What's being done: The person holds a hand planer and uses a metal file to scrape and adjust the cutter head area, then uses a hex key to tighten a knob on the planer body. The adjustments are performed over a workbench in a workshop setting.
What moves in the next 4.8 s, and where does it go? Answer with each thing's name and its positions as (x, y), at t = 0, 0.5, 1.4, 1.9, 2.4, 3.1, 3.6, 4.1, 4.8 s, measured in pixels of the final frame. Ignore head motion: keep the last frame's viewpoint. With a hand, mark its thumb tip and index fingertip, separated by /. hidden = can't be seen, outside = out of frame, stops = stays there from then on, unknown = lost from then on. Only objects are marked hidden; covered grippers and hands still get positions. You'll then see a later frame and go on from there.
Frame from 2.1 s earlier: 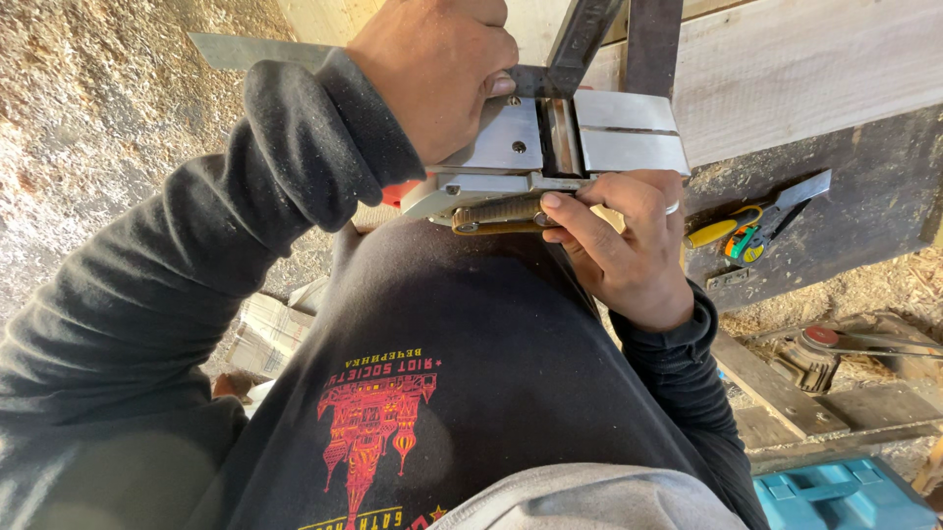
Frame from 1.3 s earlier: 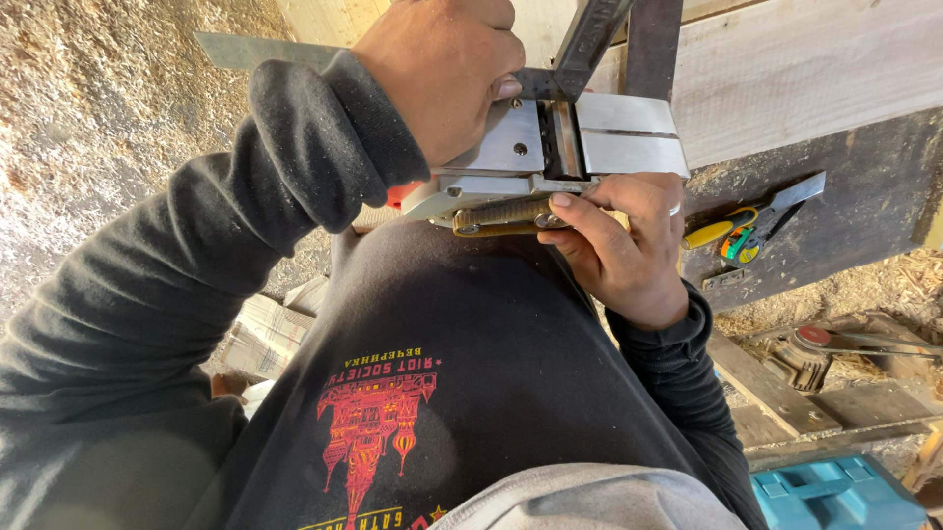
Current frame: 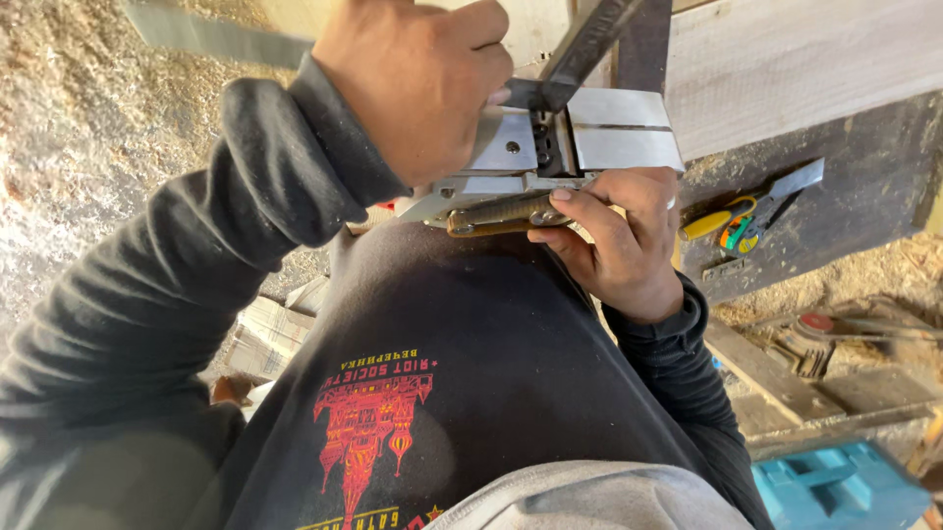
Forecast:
metal try square: (526, 93) (523, 85) (521, 75) (527, 76) (535, 103) (544, 137) (541, 141) (538, 135) (543, 151)
left hand: (477, 99)/(469, 87) (483, 108)/(474, 87) (484, 80)/(469, 73) (490, 79)/(483, 69) (494, 112)/(493, 101) (491, 148)/(501, 130) (488, 155)/(500, 135) (481, 146)/(492, 124) (486, 165)/(492, 139)
right hand: (527, 229)/(561, 198) (527, 228)/(559, 198) (535, 215)/(540, 198) (531, 221)/(552, 196) (528, 227)/(567, 198) (535, 223)/(555, 196) (539, 223)/(547, 199) (534, 223)/(560, 195) (528, 228)/(562, 197)

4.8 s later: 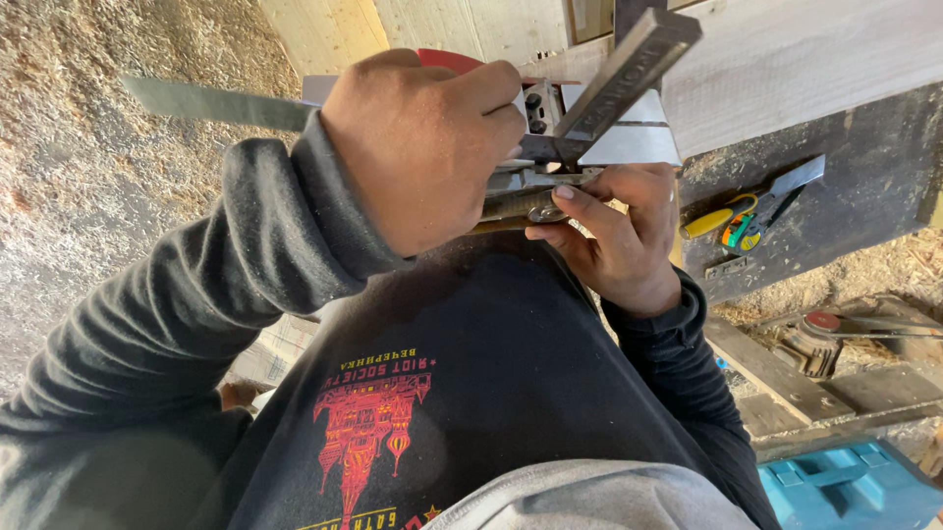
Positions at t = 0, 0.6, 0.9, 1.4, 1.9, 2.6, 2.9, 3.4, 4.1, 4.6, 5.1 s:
metal try square: (541, 147) (546, 136) (556, 134) (546, 145) (541, 143) (543, 147) (540, 133) (534, 136) (537, 129) (541, 140) (555, 128)

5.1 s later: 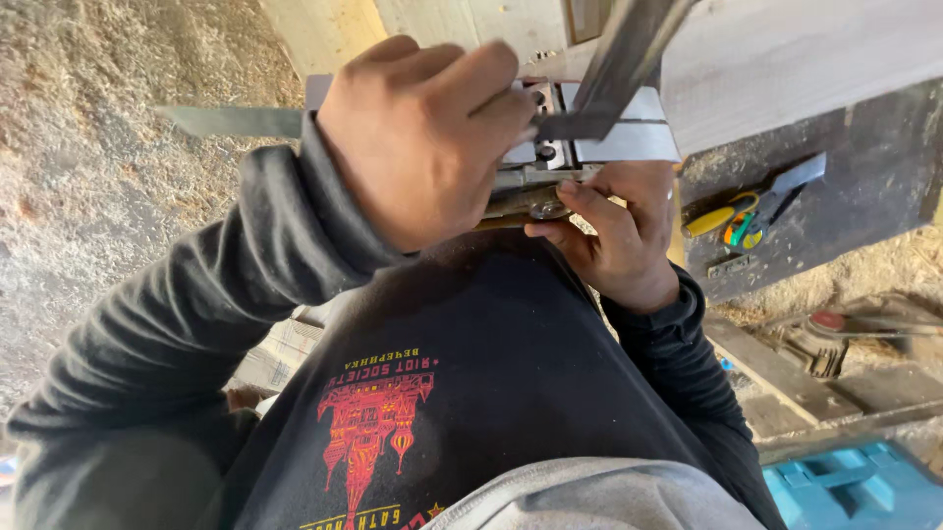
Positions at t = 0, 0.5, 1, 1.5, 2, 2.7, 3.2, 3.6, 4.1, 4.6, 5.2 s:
metal try square: (557, 127) (537, 109) (538, 132) (539, 130) (543, 127) (542, 126) (546, 125) (517, 73) (525, 82) (525, 82) (534, 82)
left hand: (497, 158)/(494, 137) (486, 132)/(483, 114) (492, 147)/(487, 132) (489, 149)/(486, 131) (491, 146)/(491, 127) (491, 142)/(494, 123) (490, 146)/(490, 128) (489, 84)/(478, 77) (507, 87)/(484, 81) (502, 91)/(484, 81) (509, 89)/(493, 78)
right hand: (529, 224)/(570, 190) (529, 224)/(565, 191) (533, 221)/(554, 189) (539, 212)/(544, 190) (533, 220)/(559, 187) (546, 216)/(543, 192) (532, 223)/(575, 187) (530, 228)/(571, 190) (532, 229)/(563, 193) (540, 216)/(545, 194) (533, 225)/(559, 193)

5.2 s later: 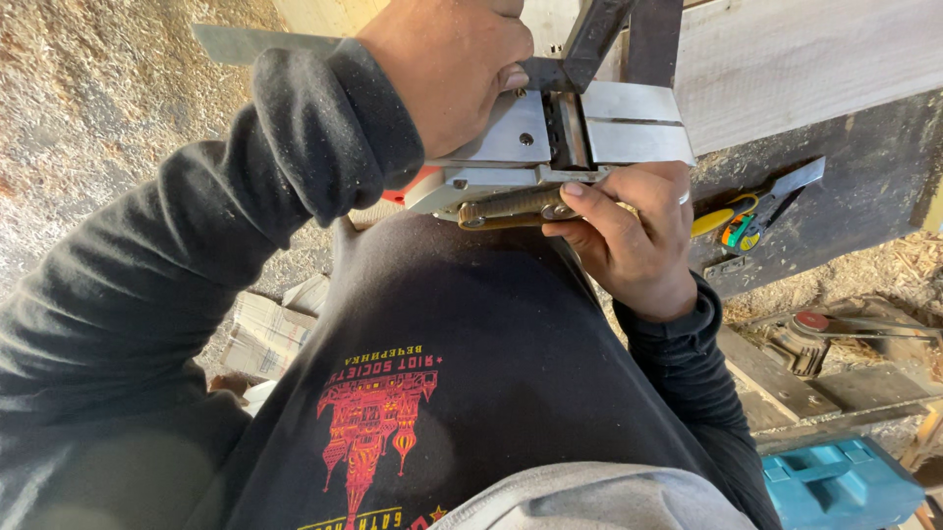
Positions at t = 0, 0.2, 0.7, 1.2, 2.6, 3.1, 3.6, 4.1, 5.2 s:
left hand: (521, 80)/(504, 68) (526, 80)/(501, 69) (524, 79)/(500, 71) (528, 80)/(506, 69) (488, 86)/(486, 65) (497, 79)/(482, 76) (496, 77)/(482, 78) (504, 87)/(491, 80) (508, 92)/(492, 82)
right hand: (540, 220)/(569, 189) (540, 219)/(566, 190) (546, 220)/(557, 195) (537, 227)/(574, 198) (530, 226)/(576, 202) (529, 229)/(564, 203) (540, 229)/(549, 202) stops

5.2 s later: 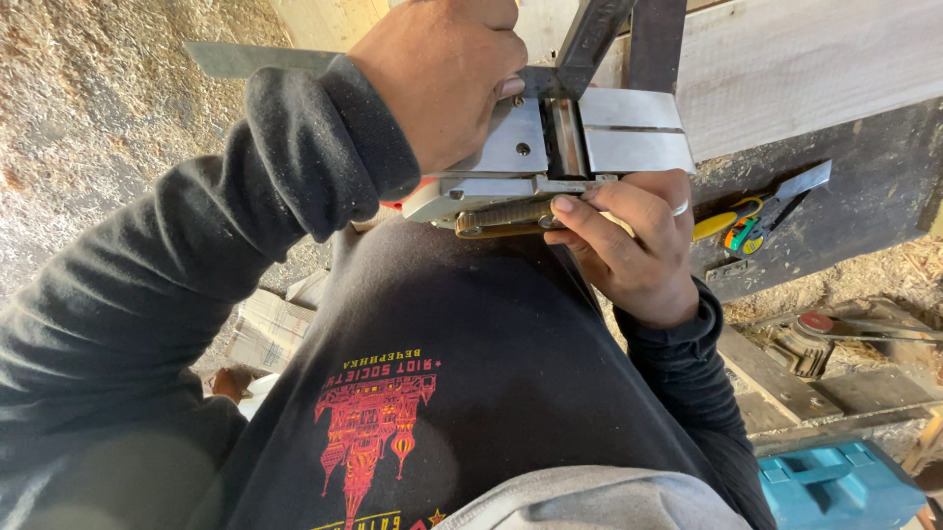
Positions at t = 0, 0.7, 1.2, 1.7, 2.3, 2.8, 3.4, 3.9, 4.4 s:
red electric hand planer: (519, 152) (517, 153) (514, 150) (512, 146) (521, 156) (520, 153) (520, 153) (510, 134) (482, 135)
metal try square: (542, 82) (544, 85) (540, 77) (537, 70) (549, 135) (550, 127) (549, 127) (542, 36) outside
right hand: (542, 223)/(555, 203) (538, 228)/(565, 204) (549, 217)/(545, 202) (537, 214)/(554, 191) (536, 215)/(566, 186) (545, 213)/(558, 187) (551, 214)/(546, 194) (525, 216)/(566, 181) (492, 237)/(518, 190)

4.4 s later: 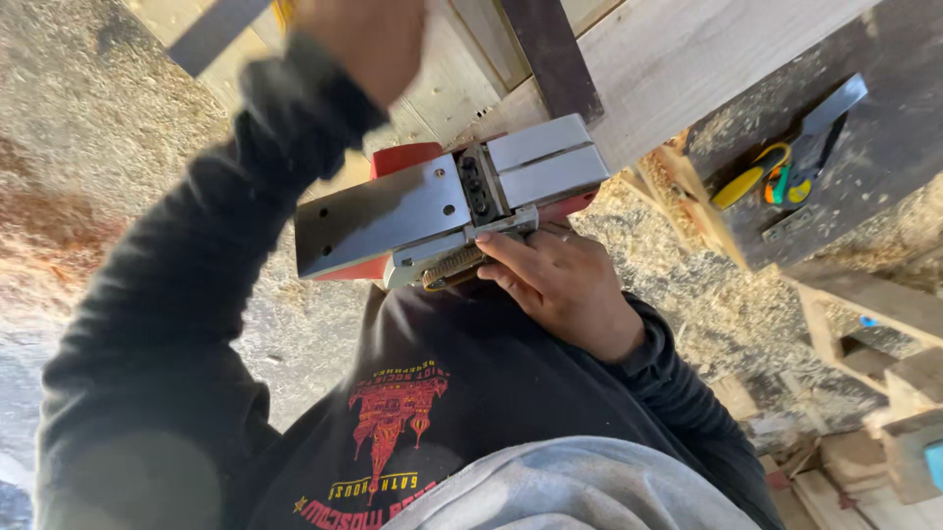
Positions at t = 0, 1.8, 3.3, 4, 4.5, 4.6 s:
red electric hand planer: (446, 203) (488, 226) (577, 251) (579, 250) (583, 250) (587, 244)
T-handle socket wrench: hidden (732, 21) (604, 314) (602, 325) (621, 325) (625, 346)
left hand: (426, 53)/(420, 40) (455, 196)/(453, 181) (553, 297)/(561, 261) (546, 312)/(547, 280) (552, 306)/(560, 271) (556, 307)/(568, 267)
right hand: (487, 277)/(485, 236) outside (590, 311)/(595, 309) (566, 299)/(604, 299) (586, 307)/(624, 299) (585, 314)/(629, 314)

